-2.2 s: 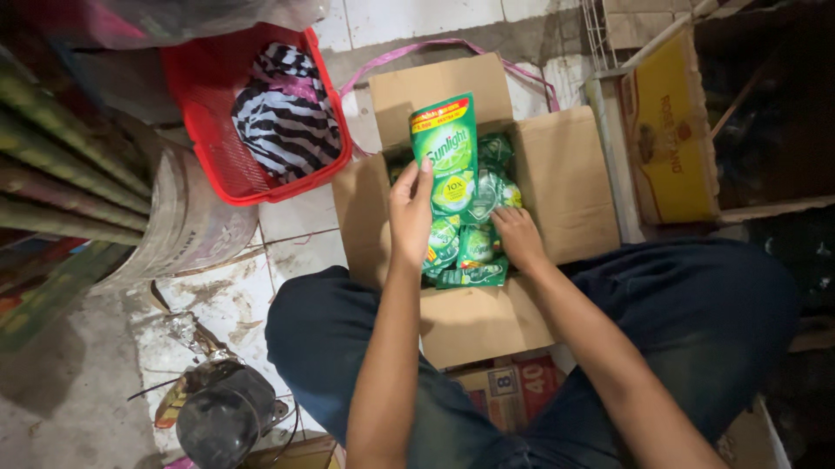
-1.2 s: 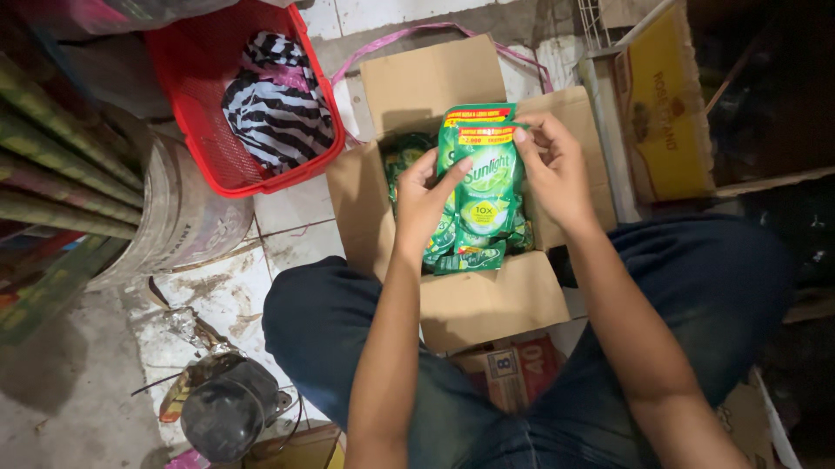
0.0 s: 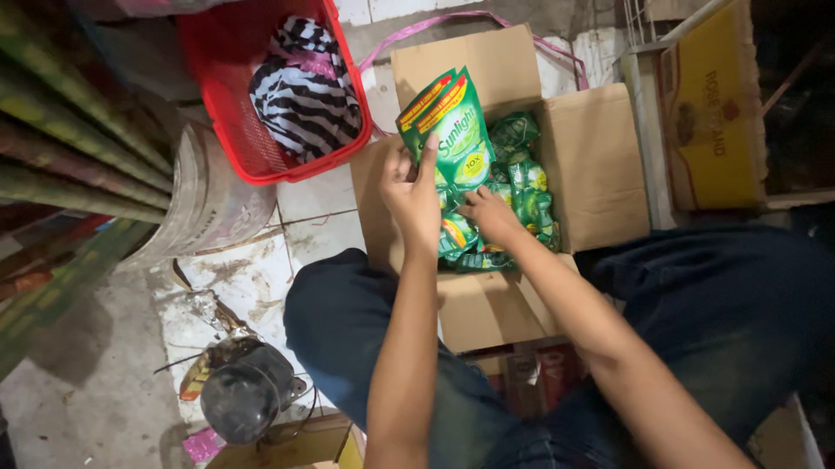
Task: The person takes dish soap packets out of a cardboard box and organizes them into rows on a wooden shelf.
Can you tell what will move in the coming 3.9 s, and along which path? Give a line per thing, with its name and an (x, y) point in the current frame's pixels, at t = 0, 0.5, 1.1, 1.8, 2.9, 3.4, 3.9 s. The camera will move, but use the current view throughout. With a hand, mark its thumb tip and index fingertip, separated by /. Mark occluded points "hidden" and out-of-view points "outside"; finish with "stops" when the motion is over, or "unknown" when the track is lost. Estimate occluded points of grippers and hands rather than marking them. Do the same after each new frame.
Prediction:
green Sunlight dish soap pouch: (436, 130) (451, 122) (643, 187) outside outside outside outside
green Sunlight dish soap pouch: (457, 137) (482, 124) (659, 225) outside outside outside outside
green Sunlight dish soap pouch: (485, 219) (581, 185) outside outside outside outside outside
left hand: (430, 141)/(425, 138) (436, 127)/(424, 114) (619, 171)/(614, 150) outside outside outside outside
right hand: (475, 221)/(458, 208) (589, 150)/(582, 147) outside outside outside outside outside

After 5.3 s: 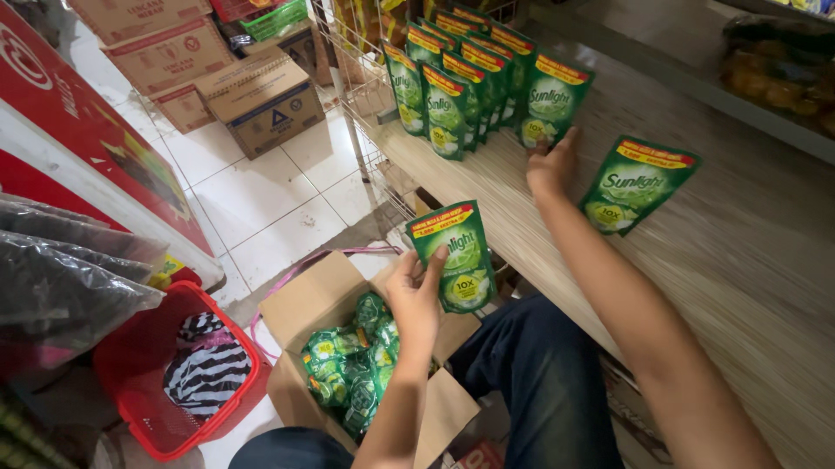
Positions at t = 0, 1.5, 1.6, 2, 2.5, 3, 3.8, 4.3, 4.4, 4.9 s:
green Sunlight dish soap pouch: (453, 257) (539, 117) (539, 116) (413, 158) stops
green Sunlight dish soap pouch: (635, 186) (635, 186) (635, 186) (635, 186) (559, 209) (337, 349) (337, 338) (330, 336) (335, 333) (456, 261)
left hand: (441, 251)/(441, 250) (462, 236)/(473, 228) (464, 238)/(474, 230) (460, 245)/(471, 235) (443, 303)/(443, 282) (340, 393)/(319, 363) (342, 392)/(327, 360) (337, 397)/(314, 359) (338, 388)/(317, 353) (420, 309)/(420, 277)
right hand: (540, 138)/(574, 127) (526, 150)/(541, 147) (526, 150)/(544, 144) (541, 191)/(561, 159) (563, 237)/(564, 238) (369, 405)/(354, 359) (374, 387)/(355, 363) (379, 381)/(360, 358) (378, 389)/(361, 357) (482, 282)/(476, 281)

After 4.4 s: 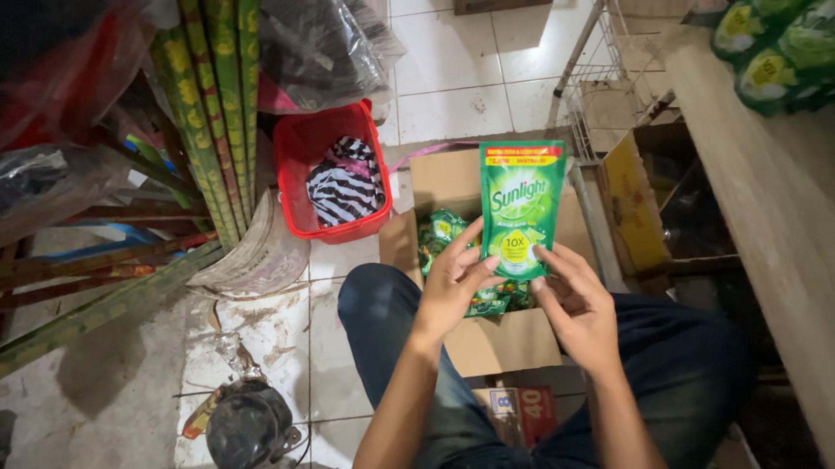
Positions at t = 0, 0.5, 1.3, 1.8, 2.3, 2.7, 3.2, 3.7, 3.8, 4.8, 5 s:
green Sunlight dish soap pouch: (521, 211) (699, 214) outside outside stops
green Sunlight dish soap pouch: hidden hidden hidden hidden hidden hidden hidden hidden (497, 279) (603, 242) (674, 282)
green Sunlight dish soap pouch: hidden hidden hidden hidden hidden hidden hidden hidden (497, 287) (595, 249) (651, 286)
green Sunlight dish soap pouch: hidden hidden hidden hidden hidden hidden hidden hidden (492, 280) (591, 199) (659, 216)
green Sunlight dish soap pouch: hidden hidden hidden hidden hidden hidden hidden hidden (494, 278) (600, 184) (674, 200)
left hand: (495, 261)/(486, 219) (625, 239)/(642, 208) (729, 238)/(743, 201) (683, 239)/(694, 210) (479, 247)/(484, 235) (476, 245)/(477, 235) (475, 247)/(476, 236) (477, 246)/(478, 238) (477, 246)/(478, 238) (514, 204)/(522, 186) (597, 213)/(609, 193)
right hand: (536, 285)/(541, 248) (721, 253)/(706, 248) outside outside (517, 296)/(507, 249) (520, 292)/(509, 275) (487, 322)/(471, 278) (497, 303)/(491, 292) (505, 302)/(496, 290) (617, 236)/(621, 221) (687, 272)/(698, 256)

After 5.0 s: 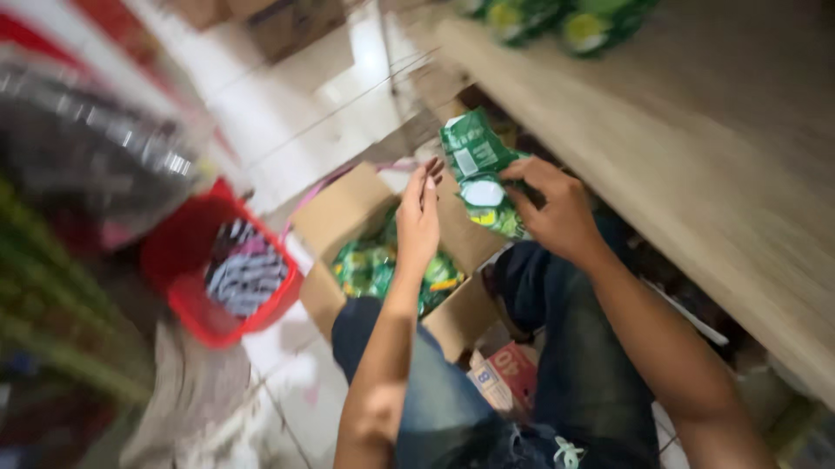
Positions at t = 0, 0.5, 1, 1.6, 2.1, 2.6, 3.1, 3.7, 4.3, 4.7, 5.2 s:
green Sunlight dish soap pouch: (493, 202) outside outside outside outside outside outside outside outside (814, 187) (753, 165)
green Sunlight dish soap pouch: (496, 214) (811, 187) outside outside (834, 171) (810, 163) (811, 186) outside stops
green Sunlight dish soap pouch: (472, 156) (771, 135) (783, 132) stops
green Sunlight dish soap pouch: (478, 138) (812, 135) outside stops
left hand: (431, 178)/(432, 157) (687, 163)/(700, 125) (665, 169)/(672, 140) (668, 163)/(679, 132) (679, 167)/(685, 135) (678, 165)/(681, 128) (669, 173)/(672, 136) (674, 185)/(676, 147) outside (747, 139)/(759, 142) (695, 118)/(675, 140)
right hand: (508, 189)/(506, 172) (781, 197)/(771, 162) (760, 184)/(760, 163) (762, 179)/(763, 160) (767, 177)/(763, 153) (770, 189)/(769, 156) (779, 186)/outside (820, 182)/outside outside outside outside/(813, 166)

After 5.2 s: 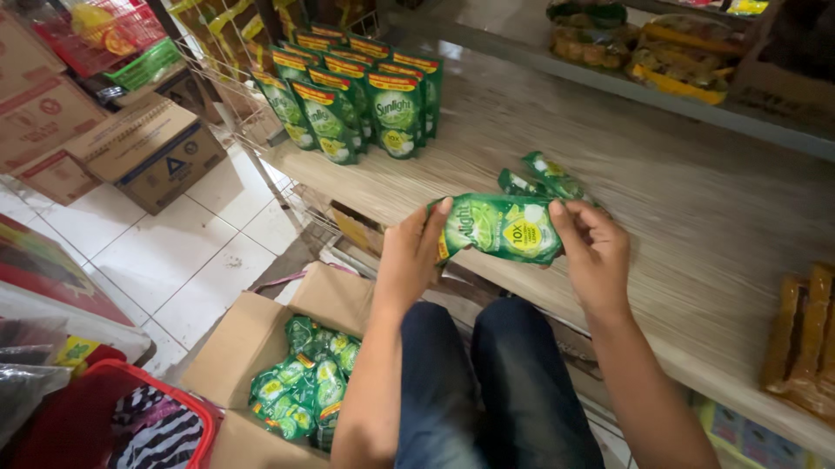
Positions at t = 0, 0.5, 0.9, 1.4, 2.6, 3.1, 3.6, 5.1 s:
green Sunlight dish soap pouch: (497, 228) (488, 225) (486, 234) (494, 218) (480, 206) (463, 158) (419, 156) (389, 130)
green Sunlight dish soap pouch: (583, 237) (583, 237) (583, 237) (583, 237) (583, 237) (583, 237) (583, 237) (557, 225)
left hand: (445, 207)/(450, 220) (444, 200)/(439, 214) (449, 206)/(442, 210) (442, 205)/(442, 187) (460, 163)/(465, 172) (427, 186)/(434, 187) (401, 190)/(395, 165) (504, 233)/(515, 200)
right hand: (556, 207)/(544, 211) (531, 236)/(537, 217) (517, 271)/(533, 223) (528, 251)/(528, 236) (497, 218)/(497, 216) (482, 168)/(469, 185) (433, 169)/(429, 178) (557, 235)/(571, 215)

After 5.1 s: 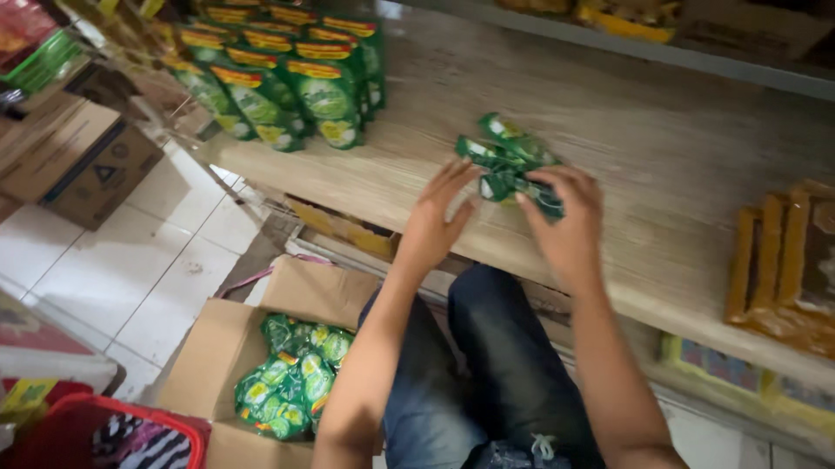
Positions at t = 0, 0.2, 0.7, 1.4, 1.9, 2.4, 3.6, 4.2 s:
green Sunlight dish soap pouch: (522, 191) (549, 199) (520, 226) (490, 186) (457, 181) (400, 166) (320, 109) (307, 119)
left hand: (468, 203)/(475, 167) (511, 213)/(516, 172) (456, 216)/(461, 209) (463, 205)/(453, 191) (431, 195)/(429, 192) (388, 186)/(390, 183) (348, 166)/(320, 133) (395, 200)/(380, 168)
right hand: (522, 199)/(534, 176) (563, 221)/(575, 186) (561, 199)/(565, 202) (474, 166)/(473, 149) (480, 214)/(477, 212) (455, 199)/(452, 195) (356, 146)/(356, 146) (459, 175)/(463, 149)

